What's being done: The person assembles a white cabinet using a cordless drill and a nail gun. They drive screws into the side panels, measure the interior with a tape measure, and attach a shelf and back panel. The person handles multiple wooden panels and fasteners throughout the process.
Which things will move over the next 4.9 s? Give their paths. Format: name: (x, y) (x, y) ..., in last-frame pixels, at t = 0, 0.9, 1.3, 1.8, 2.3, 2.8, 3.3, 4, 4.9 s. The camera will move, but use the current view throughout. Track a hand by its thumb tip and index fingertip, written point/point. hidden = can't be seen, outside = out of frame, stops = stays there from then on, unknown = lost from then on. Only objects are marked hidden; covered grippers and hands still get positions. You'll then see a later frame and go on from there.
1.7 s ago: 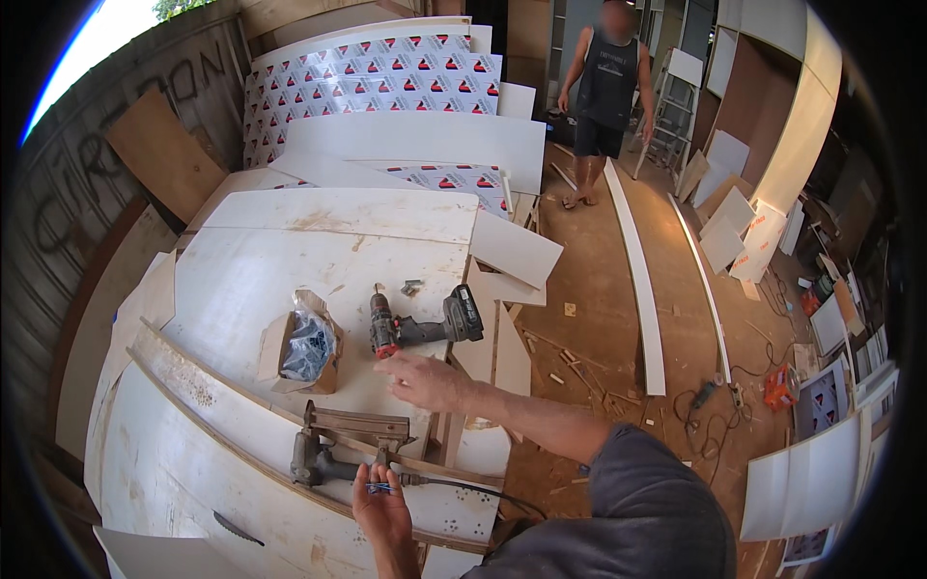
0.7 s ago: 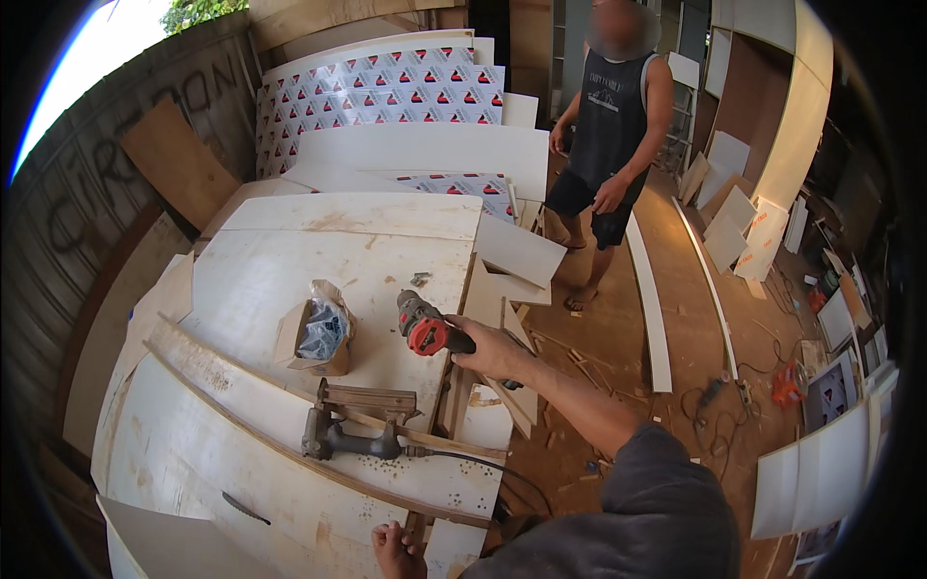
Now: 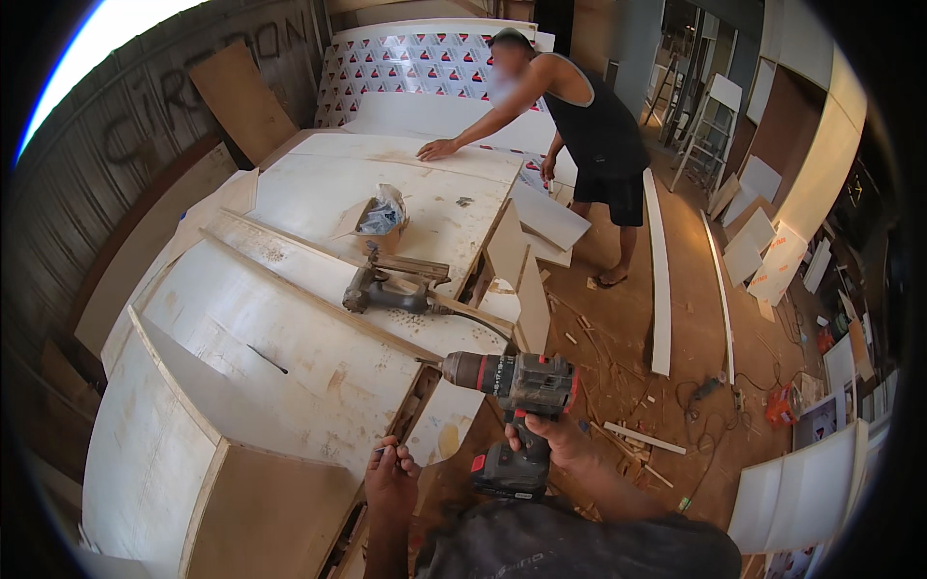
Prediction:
black and red cordless drill: (524, 398) (525, 445) (472, 479) (404, 513) (408, 512) (432, 501) (402, 512) (403, 514) (357, 516)
handful of dark screws: (391, 453) (414, 455) (352, 469) (293, 469) (290, 469) (293, 470) hidden hidden hidden
dark screw: hidden hidden hidden (263, 452) (261, 450) (262, 449) (286, 440) (298, 444) hidden
left hand: (389, 447)/(390, 439) (392, 440)/(401, 439) (325, 450)/(339, 455) (267, 447)/(284, 454) (266, 445)/(284, 453) (268, 445)/(288, 453) (189, 483)/(198, 503) (254, 363)/(245, 373) (247, 366)/(232, 376)
right hand: (531, 419)/(515, 408) (543, 470)/(519, 436) (476, 509)/(472, 481) (412, 536)/(402, 520) (410, 537)/(406, 508) (433, 538)/(430, 501) (402, 533)/(401, 515) (404, 536)/(403, 515) (379, 535)/(363, 493)

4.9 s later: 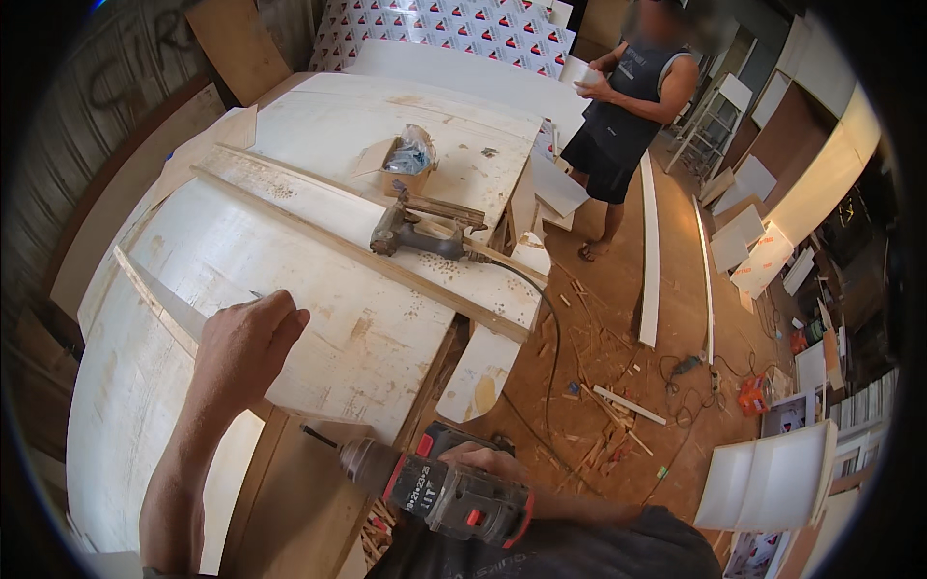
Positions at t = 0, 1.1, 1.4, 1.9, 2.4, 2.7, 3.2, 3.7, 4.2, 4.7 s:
black and red cordless drill: (446, 489) (558, 414) (647, 357) (730, 243) (624, 347) (709, 221) (596, 353) (496, 455) (473, 467) (467, 468)
handful of dark screws: hidden hidden (292, 375) (504, 423) (487, 401) (461, 421) (428, 405) (396, 447) (386, 445) (381, 443)
left hand: (303, 315)/(278, 329) (262, 282)/(259, 285) (293, 374)/(314, 345) (500, 407)/(495, 403) (493, 391)/(484, 380) (457, 407)/(455, 400) (419, 390)/(422, 388) (377, 434)/(380, 434) (369, 427)/(376, 429) (366, 424)/(372, 431)
right hand: (453, 506)/(438, 461) (549, 451)/(554, 416) (638, 381)/(640, 360) (716, 261)/(720, 242) (621, 377)/(618, 354) (698, 230)/(699, 220) (591, 386)/(596, 356) (496, 488)/(494, 458) (470, 496)/(468, 475) (464, 498)/(460, 480)

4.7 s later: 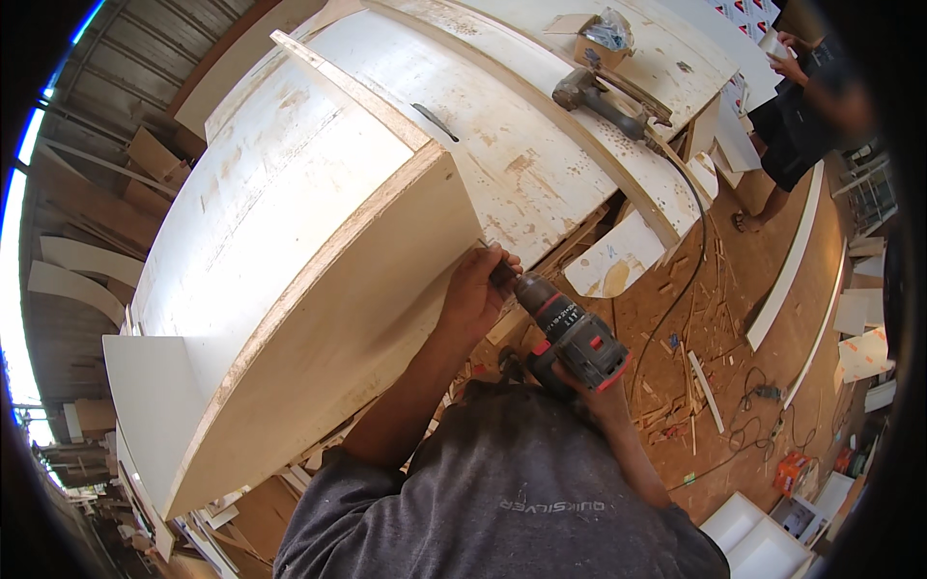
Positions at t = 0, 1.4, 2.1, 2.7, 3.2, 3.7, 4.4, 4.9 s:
black and red cordless drill: (574, 337) (555, 348) (545, 350) (540, 337) (572, 340) (591, 359) (572, 357) (558, 344)
dark screw: hidden hidden hidden hidden hidden (487, 300) (502, 289) (503, 278)
left hand: (494, 246)/(498, 255) (481, 98)/(445, 113) (481, 108)/(442, 113) (473, 103)/(449, 108) (383, 27)/(403, 31) (494, 298)/(491, 293) (493, 281)/(498, 283) (500, 267)/(504, 273)
right hand: (555, 368)/(560, 347) (537, 374)/(546, 348) (529, 373)/(537, 348) (525, 359)/(543, 320) (563, 360)/(579, 326) (572, 389)/(583, 362) (557, 387)/(564, 363) (542, 365)/(547, 352)

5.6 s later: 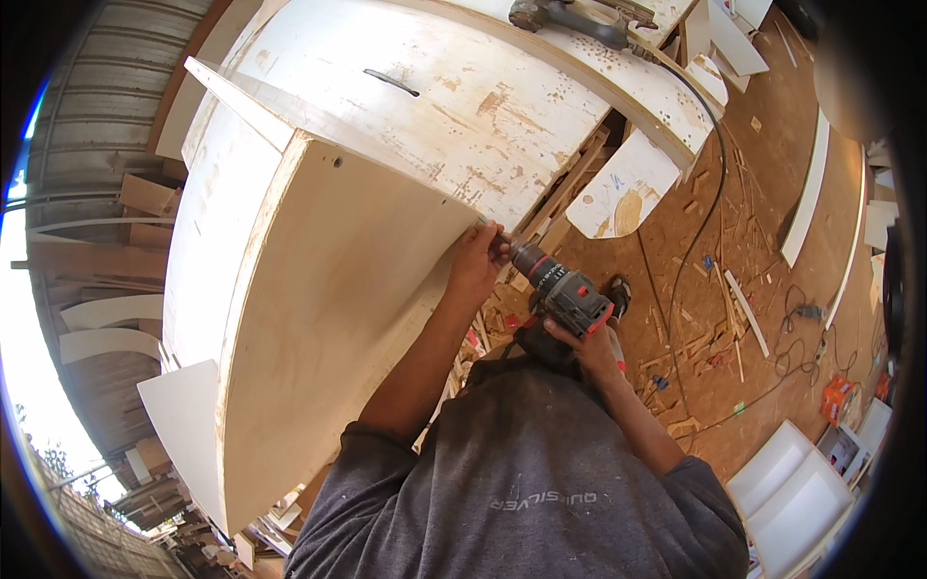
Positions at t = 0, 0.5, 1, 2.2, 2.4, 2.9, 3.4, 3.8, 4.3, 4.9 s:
black and red cordless drill: (563, 297) (563, 296) (555, 299) (542, 297) (541, 296) (535, 285) (581, 304) (752, 80) outside outside
left hand: (490, 222)/(495, 228) (490, 221)/(496, 229) (493, 321)/(495, 308) (276, 57)/(292, 119) (278, 59)/(295, 121) (285, 51)/(296, 117) (293, 47)/(304, 102) (304, 64)/(299, 55) (235, 137)/(215, 137) (225, 136)/(208, 167)
right hand: (548, 323)/(555, 306) (549, 321)/(554, 304) (542, 324)/(547, 309) (531, 324)/(534, 305) (528, 320)/(533, 304) (524, 310)/(530, 286) (575, 337)/(586, 298) (734, 94)/(741, 75) outside outside

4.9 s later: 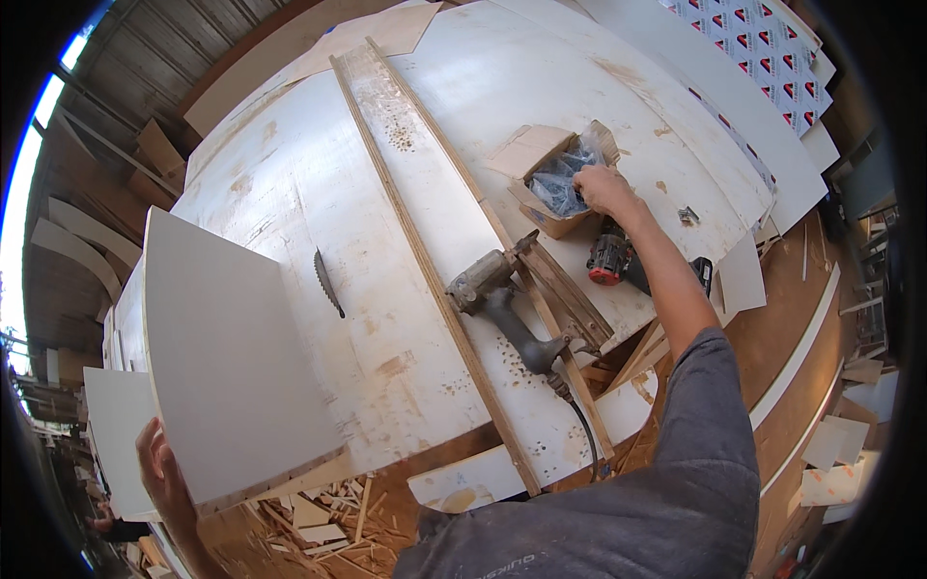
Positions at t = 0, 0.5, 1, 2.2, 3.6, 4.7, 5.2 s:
black and red cordless drill: (626, 263) (626, 263) (626, 263) (626, 263) (626, 263) (615, 358) outside
handful of dark screws: hidden hidden hidden (584, 168) (479, 402) (334, 566) outside
left hand: (162, 442)/(154, 418) (169, 435)/(162, 415) (169, 432)/(165, 415) (163, 448)/(159, 427) (459, 381)/(492, 376) (320, 558)/(323, 552) outside
right hand: (587, 188)/(580, 182) (590, 174)/(581, 162) (590, 166)/(581, 157) (589, 171)/(585, 162) (530, 346)/(512, 308) (627, 338)/(655, 296) outside

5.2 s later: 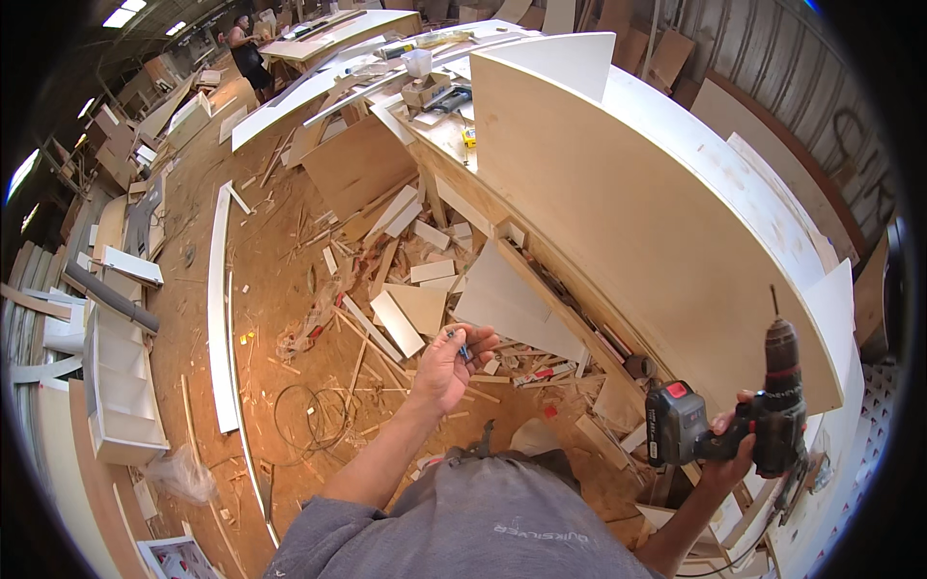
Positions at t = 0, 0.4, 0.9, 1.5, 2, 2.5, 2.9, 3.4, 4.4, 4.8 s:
black and red cordless drill: (753, 417) (526, 266) (478, 194) (424, 167) (417, 153) (419, 146) (414, 141) (415, 163) (425, 149) (434, 111)
handful of dark screws: (462, 349) (361, 301) (404, 158) (446, 89) (456, 78) (457, 75) (512, 46) stops
dark screw: hidden hidden (413, 157) (450, 93) (468, 71) (470, 69) (485, 90) (495, 109) hidden hidden
left hand: (461, 333)/(468, 329) (353, 285)/(358, 282) (402, 148)/(407, 148) (453, 82)/(460, 87) (463, 70)/(472, 75) (464, 66)/(472, 73) (509, 44)/(518, 52) (512, 47)/(520, 51) (511, 47)/(515, 48) (510, 39)/(520, 43)
right hand: (749, 440)/(756, 394) (514, 291)/(521, 267) (455, 204)/(471, 182) (392, 153)/(416, 158) (390, 141)/(409, 141) (393, 134)/(414, 136) (392, 125)/(408, 133) (398, 143)/(421, 152) (420, 134)/(443, 138) (415, 112)/(448, 94)

